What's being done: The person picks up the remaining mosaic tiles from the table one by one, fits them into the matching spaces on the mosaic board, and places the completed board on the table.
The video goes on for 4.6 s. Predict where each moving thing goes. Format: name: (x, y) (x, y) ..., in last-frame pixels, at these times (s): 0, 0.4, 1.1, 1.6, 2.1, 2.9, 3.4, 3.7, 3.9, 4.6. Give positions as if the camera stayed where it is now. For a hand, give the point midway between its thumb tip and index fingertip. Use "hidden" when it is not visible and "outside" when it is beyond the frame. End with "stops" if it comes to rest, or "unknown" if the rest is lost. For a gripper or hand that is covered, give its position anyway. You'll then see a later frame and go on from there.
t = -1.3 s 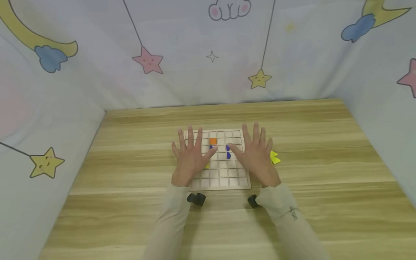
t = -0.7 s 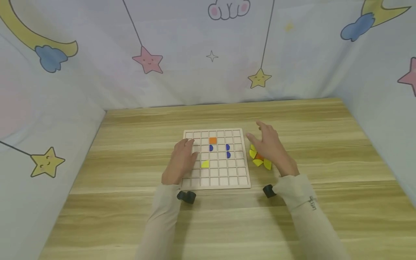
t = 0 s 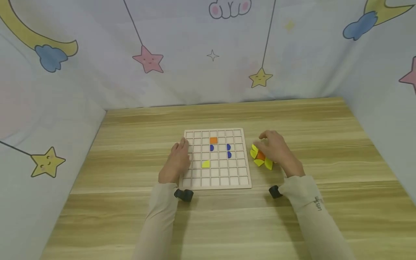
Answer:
yellow quarter-circle tile: (254, 147) (254, 147) (255, 147) (255, 145) (255, 144) (239, 146) (228, 153) (221, 157) (217, 161) (215, 164)
right hand: (253, 140) (253, 147) (251, 150) (251, 147) (254, 141) (238, 143) (226, 151) (219, 155) (215, 157) (216, 160)

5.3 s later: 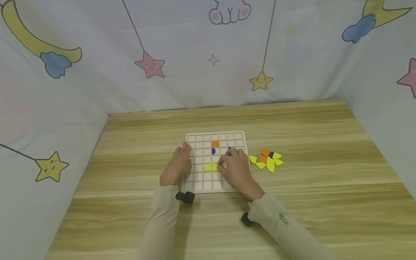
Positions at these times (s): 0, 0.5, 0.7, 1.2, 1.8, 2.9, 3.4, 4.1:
yellow quarter-circle tile: (253, 159) (253, 158) (253, 158) (253, 158) (253, 158) (248, 156) (236, 158) (220, 166)
right hand: (215, 165) (224, 159) (229, 158) (244, 157) (250, 159) (246, 157) (234, 159) (220, 166)

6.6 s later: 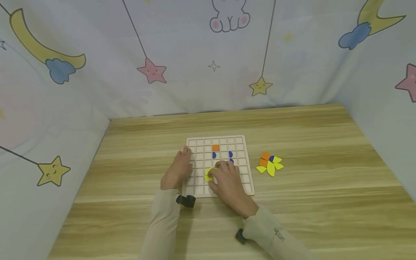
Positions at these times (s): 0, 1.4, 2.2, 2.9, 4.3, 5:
yellow quarter-circle tile: (261, 169) (261, 169) (258, 169) (262, 169) (263, 169) (253, 169)
right hand: (206, 178) (225, 169) (247, 166) (257, 169) (258, 171) (251, 170)

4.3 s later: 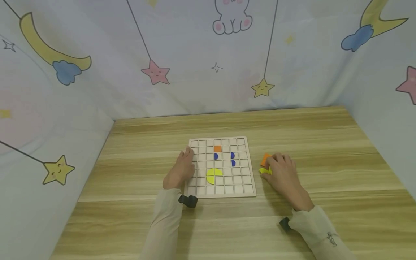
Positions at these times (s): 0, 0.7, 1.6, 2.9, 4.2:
yellow quarter-circle tile: (265, 170) (255, 170) (225, 180) (218, 181) (218, 180)
right hand: (260, 172) (253, 170) (223, 180) (216, 178) (219, 178)

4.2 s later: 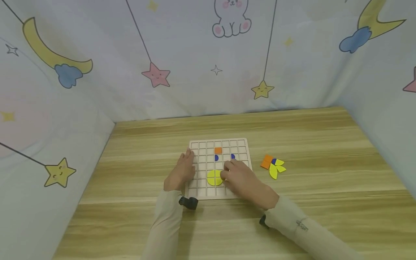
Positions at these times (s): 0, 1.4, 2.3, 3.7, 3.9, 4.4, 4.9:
small blue semicircle tile: (274, 161) (274, 161) (274, 161) (271, 166) (271, 166) (271, 167) (265, 161)
right hand: (219, 179) (269, 161) (270, 163) (267, 166) (267, 167) (268, 168) (261, 162)

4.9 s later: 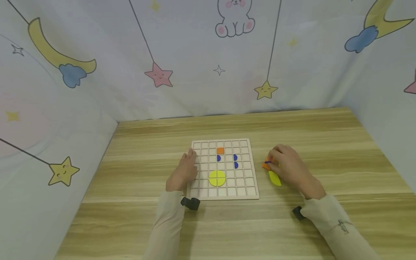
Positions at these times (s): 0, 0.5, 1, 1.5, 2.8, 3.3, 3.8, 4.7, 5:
small blue semicircle tile: (268, 162) (254, 158) (239, 160) (226, 165) (220, 166) stops
right hand: (263, 163) (251, 158) (235, 160) (223, 164) (218, 163) (217, 163) (225, 163) (269, 171) (269, 174)

